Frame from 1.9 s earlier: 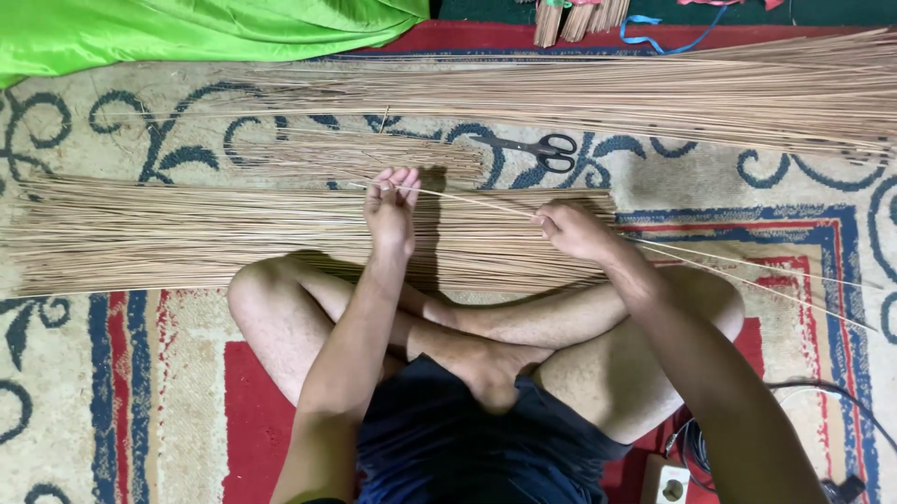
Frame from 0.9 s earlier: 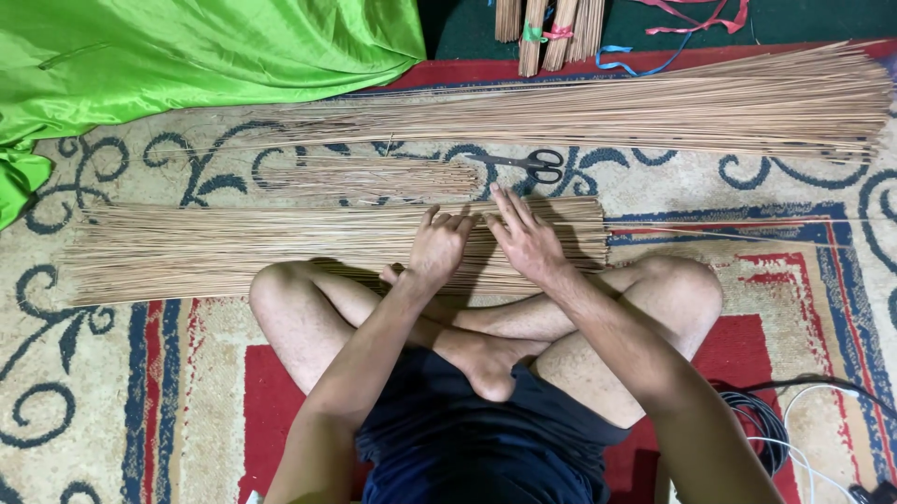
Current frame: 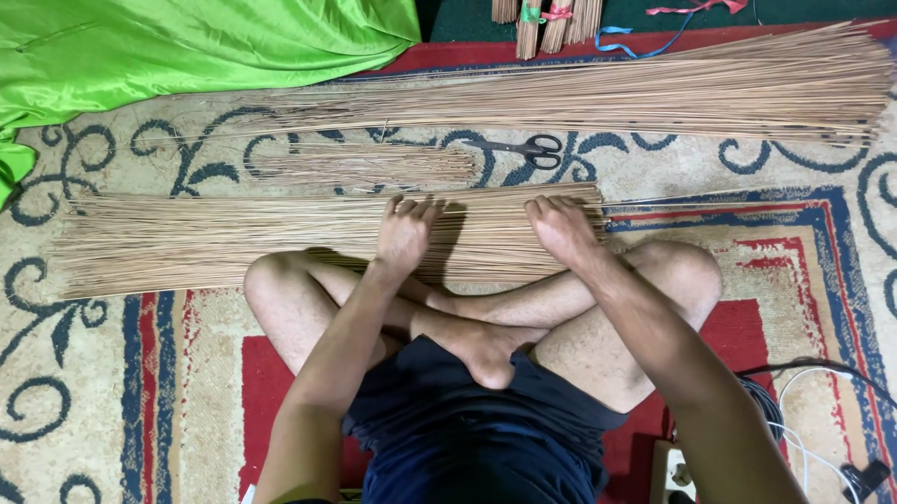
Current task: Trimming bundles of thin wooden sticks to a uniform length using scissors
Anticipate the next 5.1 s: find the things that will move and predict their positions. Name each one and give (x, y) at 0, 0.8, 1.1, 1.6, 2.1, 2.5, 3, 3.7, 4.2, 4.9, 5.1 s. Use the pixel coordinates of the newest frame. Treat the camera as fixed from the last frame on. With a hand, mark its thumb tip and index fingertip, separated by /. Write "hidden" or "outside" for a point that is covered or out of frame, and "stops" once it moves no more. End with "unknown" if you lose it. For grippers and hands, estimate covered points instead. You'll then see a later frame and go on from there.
small bunch of thin wooden sticks: (554, 207) (511, 208) (494, 215) (435, 214) (393, 212) (387, 216) hidden hidden hidden hidden hidden
left hand: (435, 219)/(436, 217) (425, 216)/(423, 215) (467, 227)/(470, 220) (428, 223)/(434, 217) (428, 227)/(427, 229) (428, 225)/(424, 224) (455, 239)/(447, 208) (440, 218)/(427, 191) (382, 172)/(372, 157) (356, 168)/(344, 149) (355, 168)/(347, 151)
right hand: (534, 215)/(532, 215) (551, 214)/(549, 213) (513, 224)/(510, 222) (540, 219)/(537, 216) (537, 221)/(533, 220) (532, 222)/(529, 218) (583, 187)/(598, 212) (506, 183)/(512, 166) (399, 149)/(391, 140) (383, 159)/(373, 158) (373, 155)/(359, 142)

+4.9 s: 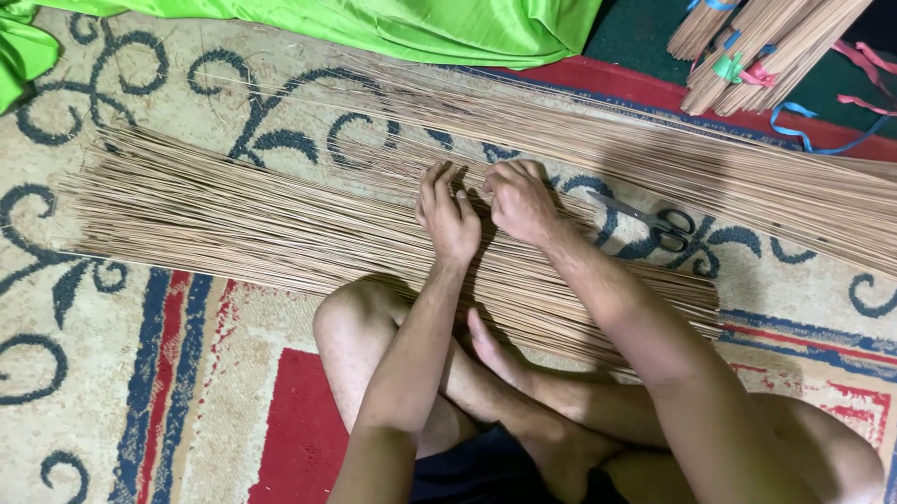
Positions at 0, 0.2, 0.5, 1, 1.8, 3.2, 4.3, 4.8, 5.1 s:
small bunch of thin wooden sticks: hidden hidden hidden hidden (526, 130) (532, 237) (582, 281) (634, 299) (599, 295)
left hand: (464, 195)/(458, 170) (462, 193)/(460, 172) (463, 191)/(460, 172) (453, 188)/(450, 169) (462, 189)/(461, 173) (511, 245)/(510, 241) (552, 300)/(549, 294) (547, 302)/(541, 294) (579, 311)/(572, 307)
right hand: (498, 193)/(486, 187) (483, 180)/(470, 159) (479, 175)/(464, 156) (466, 174)/(450, 162) (509, 140)/(512, 139) (521, 245)/(518, 239) (581, 291)/(578, 287) (628, 302)/(625, 295) (616, 309)/(614, 302)

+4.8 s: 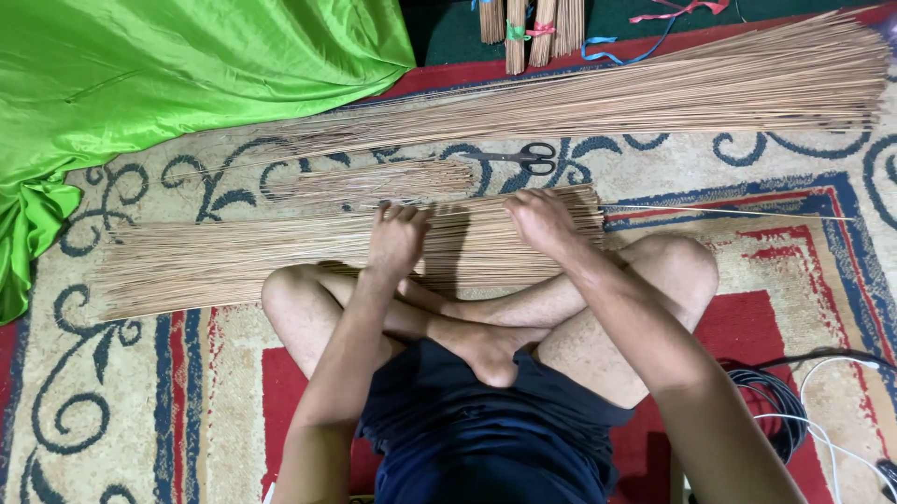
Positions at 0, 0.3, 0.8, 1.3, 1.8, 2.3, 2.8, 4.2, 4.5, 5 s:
small bunch of thin wooden sticks: (505, 204) (476, 211) (435, 214) (383, 216) (355, 211) (365, 222) (364, 232) (355, 244) (354, 240) (352, 228)
left hand: (429, 225)/(426, 223) (456, 223)/(453, 224) (460, 231)/(458, 230) (432, 225)/(426, 226) (449, 209)/(445, 209) (461, 221)/(458, 219) (461, 236)/(460, 232) (441, 223)/(441, 222) (437, 223)/(438, 223) (432, 217)/(432, 216)
right hand: (510, 213)/(508, 210) (500, 221)/(500, 217) (497, 225)/(497, 223) (532, 214)/(533, 209) (577, 199)/(575, 198) (598, 218)/(595, 220) (586, 228)/(590, 229) (599, 184)/(631, 169) (585, 191)/(620, 171) (595, 187)/(611, 173)

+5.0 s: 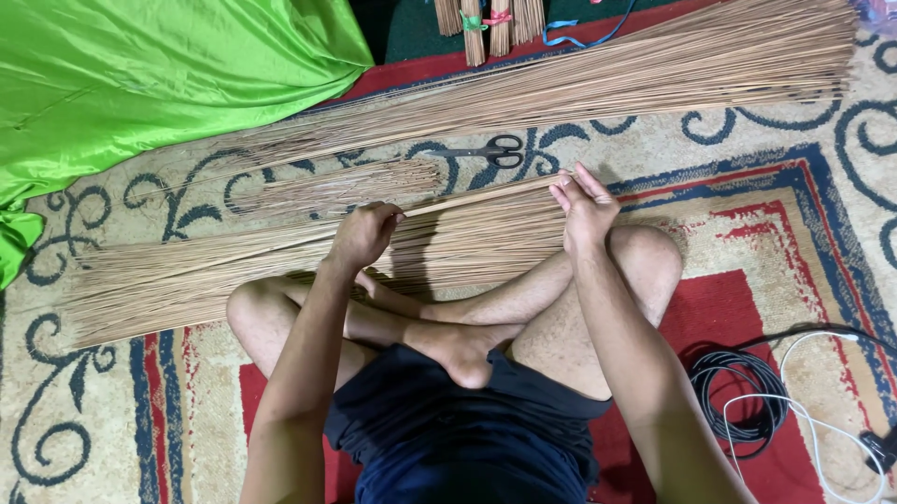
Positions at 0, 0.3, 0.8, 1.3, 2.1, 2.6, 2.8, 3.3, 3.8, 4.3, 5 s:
small bunch of thin wooden sticks: (317, 238) (316, 237) (319, 233) (304, 229) (339, 227) (402, 217) (430, 214) (468, 214) (521, 206) (571, 211) (614, 219)
left hand: (398, 221)/(399, 219) (399, 217)/(400, 216) (399, 216)/(402, 217) (424, 221)/(427, 223) (410, 224)/(411, 227) (429, 221)/(427, 223) (414, 220)/(412, 224) (444, 216)/(446, 221) (422, 225)/(424, 229) (437, 223)/(434, 225) (453, 231)/(453, 233)
right hand: (562, 178)/(578, 163) (562, 178)/(578, 163) (562, 177)/(577, 167) (497, 203)/(494, 183) (515, 217)/(510, 216) (503, 215)/(500, 213) (529, 209)/(527, 207) (483, 219)/(484, 219) (524, 213)/(523, 211) (514, 221)/(511, 222) (496, 229)/(495, 233)

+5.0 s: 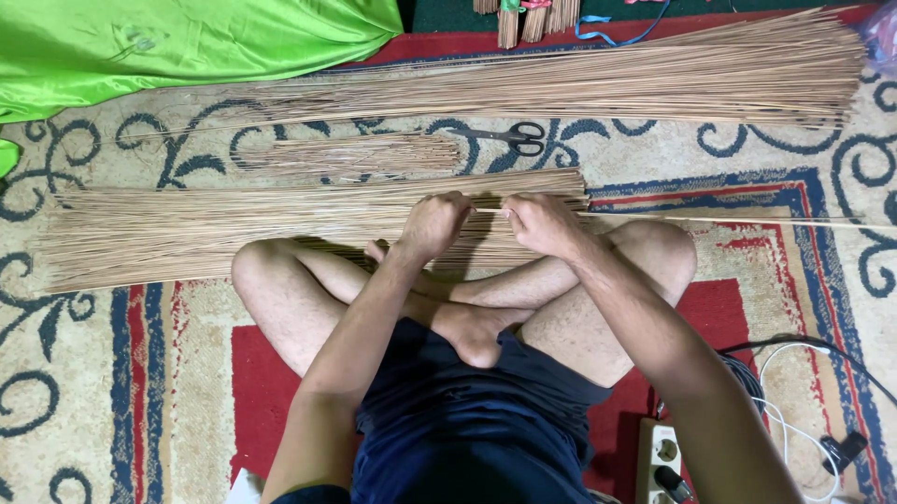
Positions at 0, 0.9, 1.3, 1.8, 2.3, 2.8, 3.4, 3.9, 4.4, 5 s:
black-handled scissors: (503, 136) (503, 136) (503, 136) (499, 132) (496, 140) (455, 122) (415, 135) (403, 134) (402, 137) (391, 138)
small bunch of thin wooden sticks: (631, 217) (637, 223) (620, 209) (597, 205) (578, 214) (564, 216) (564, 220) (558, 219) stops
left hand: (468, 212)/(468, 214) (435, 204)/(430, 196) (420, 169)/(419, 152) (414, 176)/(413, 163) (412, 168)/(414, 154) (417, 164)/(418, 149) (425, 166)/(428, 153) stops
right hand: (513, 214)/(511, 218) (486, 204)/(485, 211) (486, 187)/(483, 199) (520, 150)/(520, 136) (515, 165)/(525, 162) (455, 158)/(474, 152) (446, 144)/(458, 127) (436, 135)/(450, 126) (430, 139)/(445, 128) (407, 141)/(432, 124)

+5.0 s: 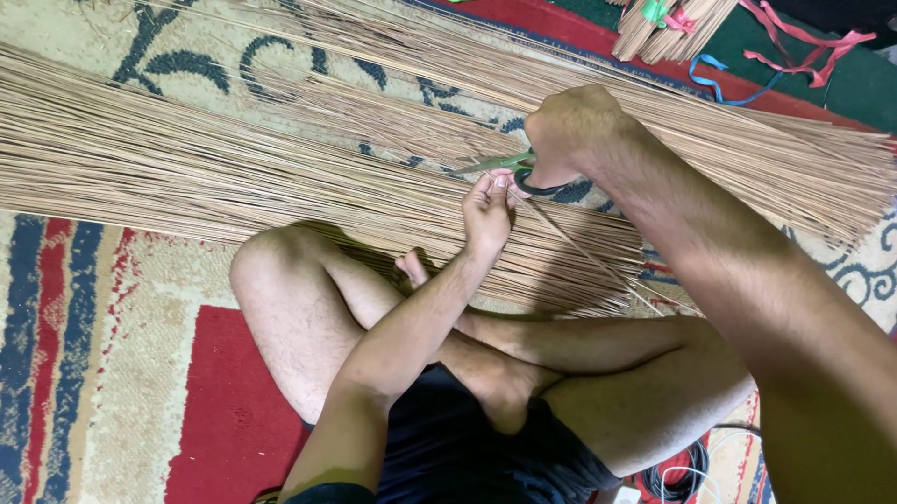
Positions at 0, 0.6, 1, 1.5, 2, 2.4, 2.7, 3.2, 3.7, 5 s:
black-handled scissors: (513, 164) (520, 126) (595, 153) (586, 168) stops
small bunch of thin wooden sticks: (645, 300) (647, 299) (665, 302) (667, 289) (663, 275) (704, 303) (714, 302) (629, 274) (567, 241) (429, 212)
left hand: (505, 179)/(514, 171) (495, 175)/(504, 164) (484, 173)/(492, 158) (476, 170)/(485, 155) (422, 140)/(418, 124) (526, 227)/(535, 209) (486, 236)/(497, 235) (536, 258)/(537, 242) (455, 229)/(464, 227) (427, 226)/(436, 219)
right hand: (532, 175)/(567, 163) (554, 149)/(585, 153) (611, 183)/(619, 171) (564, 206)/(560, 208) (577, 236)/(568, 236) (558, 244)/(550, 240) (570, 265)/(567, 259) (564, 252)/(556, 249) (595, 259)/(592, 259) (573, 257)/(572, 255)

